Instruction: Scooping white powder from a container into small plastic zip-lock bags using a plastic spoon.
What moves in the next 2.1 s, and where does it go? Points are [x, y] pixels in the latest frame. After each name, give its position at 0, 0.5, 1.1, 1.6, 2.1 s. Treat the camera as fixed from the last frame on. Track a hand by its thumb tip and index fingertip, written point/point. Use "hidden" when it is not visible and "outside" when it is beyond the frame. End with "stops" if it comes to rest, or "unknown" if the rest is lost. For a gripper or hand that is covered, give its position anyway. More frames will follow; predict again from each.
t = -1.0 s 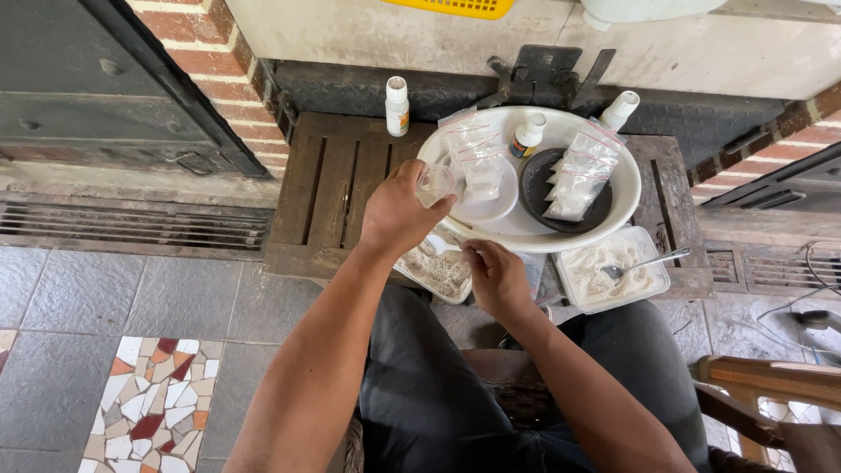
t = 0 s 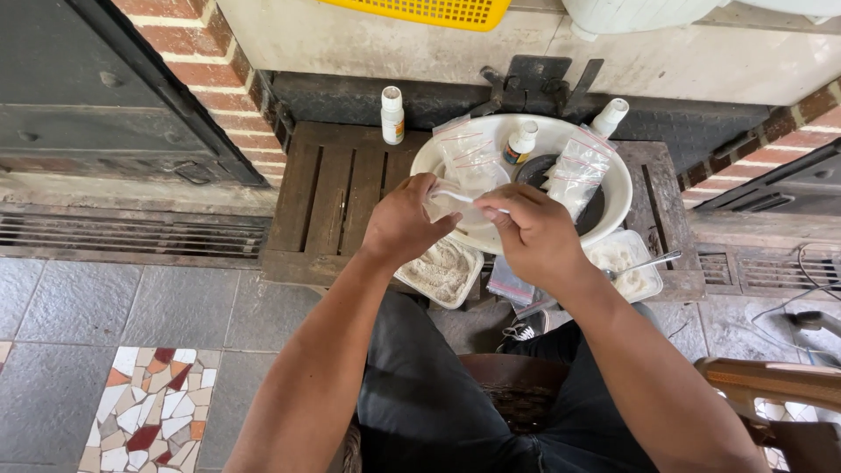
small clear zip-lock bag: [444, 206] [432, 219] [430, 233] [443, 240] [443, 240]
white plastic spoon: [463, 198] [457, 257] hidden hidden hidden
left hand: [456, 218]/[436, 187] [440, 228]/[419, 195] [441, 253]/[423, 210] [411, 179]/[423, 180] [357, 160]/[423, 166]
right hand: [485, 207]/[478, 204] [471, 256]/[466, 251] [450, 235]/[448, 245] [447, 197]/[446, 195] [451, 193]/[470, 144]

